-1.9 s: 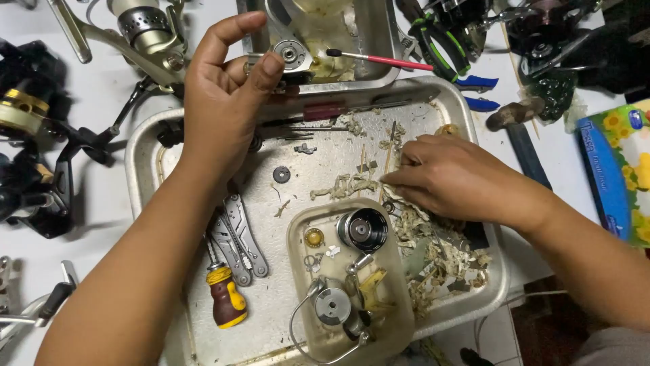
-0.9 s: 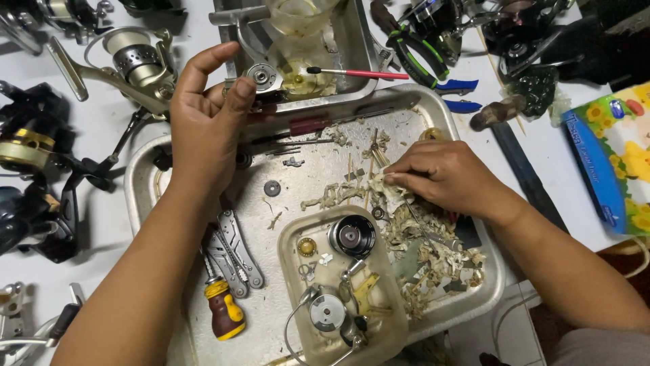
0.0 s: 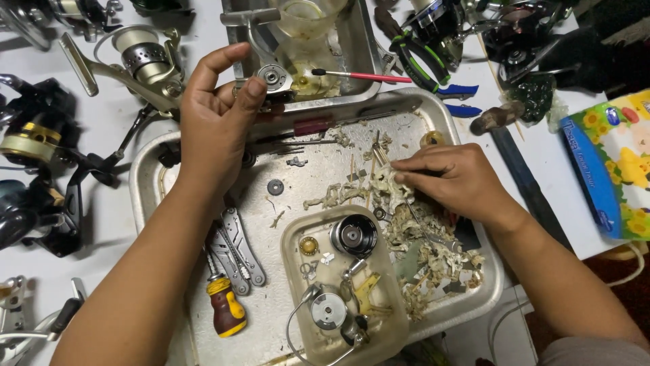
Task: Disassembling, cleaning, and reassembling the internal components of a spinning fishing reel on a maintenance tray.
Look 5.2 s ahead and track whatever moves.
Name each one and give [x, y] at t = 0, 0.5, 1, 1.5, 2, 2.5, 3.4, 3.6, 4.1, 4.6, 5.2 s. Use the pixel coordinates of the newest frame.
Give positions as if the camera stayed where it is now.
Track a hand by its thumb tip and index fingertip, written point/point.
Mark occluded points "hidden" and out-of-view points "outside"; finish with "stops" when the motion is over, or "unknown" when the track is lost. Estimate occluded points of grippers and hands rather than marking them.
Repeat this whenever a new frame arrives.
silver reel body housing: [270, 78] [270, 79] [269, 78] [267, 78] [267, 77] [268, 78] [271, 83] [281, 89] [297, 99] [301, 102] [302, 104]
tiny metal washer: hidden hidden hidden hidden hidden hidden [384, 153] [369, 157] [321, 113] hidden hidden
left hand: [262, 82]/[247, 52] [263, 82]/[245, 52] [261, 81]/[244, 53] [257, 80]/[243, 52] [257, 79]/[244, 50] [260, 80]/[246, 54] [263, 84]/[250, 55] [273, 93]/[265, 62] [291, 106]/[277, 65] [298, 114]/[278, 64] [296, 113]/[280, 65]
right hand: [398, 182]/[394, 163] [401, 177]/[399, 166] [398, 181]/[399, 179] [400, 181]/[395, 174] [403, 187]/[399, 179] [418, 184]/[417, 180] [392, 167]/[385, 149] [377, 161]/[373, 144] [318, 129]/[321, 107] [317, 133]/[322, 111] [322, 137]/[324, 115]

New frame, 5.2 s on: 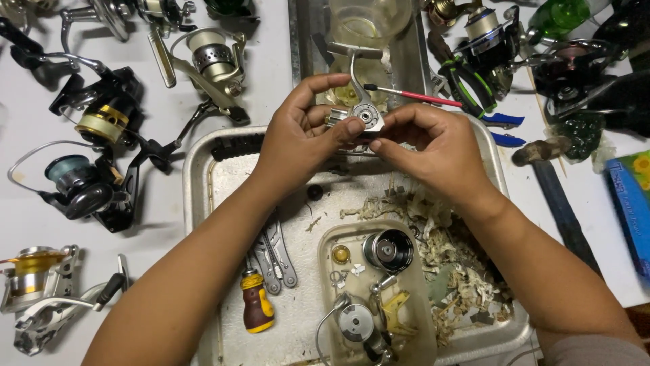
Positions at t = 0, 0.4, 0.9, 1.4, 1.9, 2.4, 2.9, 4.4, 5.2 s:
silver reel body housing: [364, 117] [365, 117] [366, 117] [365, 117] [347, 96] [315, 71] [313, 70] [368, 119] [365, 112]
small dark round gear: [315, 192] [315, 192] [315, 192] [315, 192] [315, 192] [315, 192] [315, 185] hidden [390, 144]
left hand: [359, 125]/[346, 78] [362, 125]/[345, 77] [360, 121]/[346, 77] [363, 123]/[348, 82] [342, 103]/[328, 68] [306, 76]/[296, 59] [307, 75]/[296, 52] [362, 131]/[365, 92] [359, 126]/[360, 88]
right hand: [374, 150]/[380, 130] [374, 147]/[380, 130] [372, 146]/[380, 130] [373, 143]/[379, 130] [389, 124]/[401, 115] [322, 200]/[311, 185] [314, 185]/[313, 183] [402, 151]/[409, 137] [404, 150]/[397, 131]

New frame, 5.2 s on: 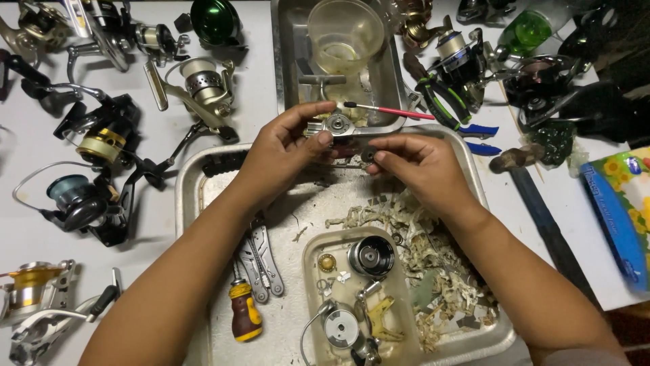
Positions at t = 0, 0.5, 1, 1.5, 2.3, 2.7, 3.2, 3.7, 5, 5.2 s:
silver reel body housing: [337, 125] [336, 124] [340, 127] [342, 130] [339, 127] [332, 125] [347, 118] [332, 132] [322, 148] [321, 148]
small dark round gear: [368, 155] [350, 190] [353, 162] [348, 167] [350, 161] [348, 162] [363, 157] [357, 156] [353, 157] [350, 160]
red-handled small brush: [458, 194] [458, 194] [458, 194] [458, 194] hidden hidden hidden hidden [460, 217] [460, 214]
left hand: [330, 137]/[333, 104] [326, 133]/[329, 105] [328, 132]/[338, 110] [330, 134]/[341, 113] [328, 127]/[336, 101] [321, 124]/[335, 92] [334, 125]/[345, 88] [315, 134]/[328, 109] [302, 150]/[324, 131] [301, 150]/[320, 131]
right hand: [379, 159]/[372, 142] [355, 184]/[350, 183] [362, 160]/[354, 151] [363, 163]/[356, 153] [362, 165]/[361, 129] [347, 170]/[349, 147] [357, 173]/[361, 140] [358, 174]/[355, 140] [474, 230]/[451, 214] [473, 224]/[456, 210]

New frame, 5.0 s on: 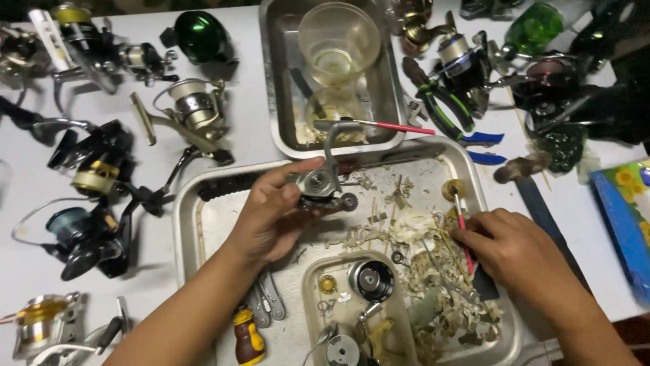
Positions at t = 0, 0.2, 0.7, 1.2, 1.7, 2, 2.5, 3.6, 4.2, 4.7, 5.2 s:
red-handled small brush: [463, 232] [464, 230] [503, 228] [499, 196] [498, 183] [502, 178] [516, 171] [420, 201] stops
right hand: [478, 246]/[454, 231] [477, 242]/[459, 228] [493, 234]/[497, 228] [484, 196]/[490, 189] [489, 186]/[489, 180] [496, 181]/[498, 172] [509, 171]/[506, 171] [407, 208]/[402, 198] [410, 203]/[407, 194] [407, 206]/[403, 197] [409, 206]/[410, 192]

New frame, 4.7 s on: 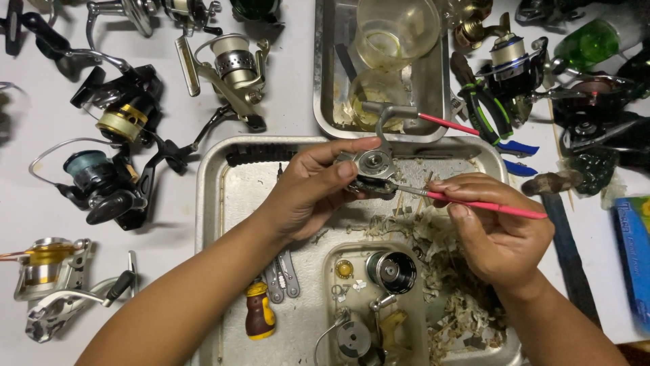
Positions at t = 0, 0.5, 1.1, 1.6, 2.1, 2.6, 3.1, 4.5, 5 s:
silver reel body housing: [375, 164] [375, 164] [376, 166] [376, 166] [375, 166] [376, 170] [382, 172] [358, 150] [351, 128]
small dark round gear: [387, 189] [387, 189] [388, 190] [389, 190] [390, 187] [392, 189] [397, 191] [462, 192] [465, 197]
red-handled small brush: [465, 201] [463, 199] [465, 195] [467, 198] [465, 201] [460, 196] [457, 176] [548, 189] [551, 194]
left hand: [353, 170]/[373, 143] [353, 171]/[374, 143] [355, 173]/[375, 144] [355, 173]/[375, 144] [355, 175]/[375, 145] [358, 175]/[381, 146] [362, 178]/[381, 151] [352, 161]/[344, 145] [346, 138]/[342, 120]
right hand: [453, 204]/[450, 194] [453, 205]/[456, 190] [456, 199]/[458, 185] [458, 201]/[461, 190] [454, 205]/[453, 192] [440, 202]/[445, 193] [433, 189]/[444, 172] [525, 195]/[538, 180] [528, 199]/[539, 183]

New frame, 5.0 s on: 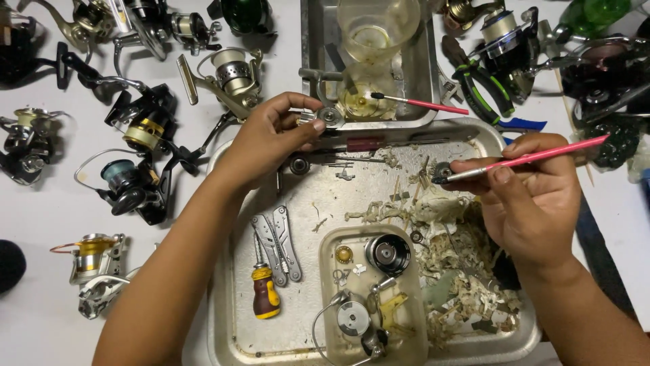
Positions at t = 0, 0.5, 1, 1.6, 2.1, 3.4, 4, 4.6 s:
silver reel body housing: [327, 117] [326, 118] [328, 117] [330, 117] [323, 94] stops
small dark round gear: [441, 173] [438, 173] [437, 173] [437, 173] [410, 142] [385, 153] [385, 153] [385, 162]
red-handled small brush: [523, 161] [518, 161] [516, 161] [514, 161] [486, 124] [459, 174] [464, 167] [448, 186]
left hand: [323, 127]/[322, 112] [324, 127]/[322, 111] [326, 126]/[322, 113] [319, 117]/[310, 96] [399, 174]/[383, 109] [386, 170]/[377, 144] [386, 171]/[381, 141] [387, 175]/[384, 152]
right hand: [500, 169]/[511, 152] [494, 169]/[508, 155] [495, 169]/[506, 158] [491, 170]/[506, 154] [461, 135]/[471, 118] [423, 173]/[438, 162] [430, 167]/[445, 159] [408, 179]/[421, 172]

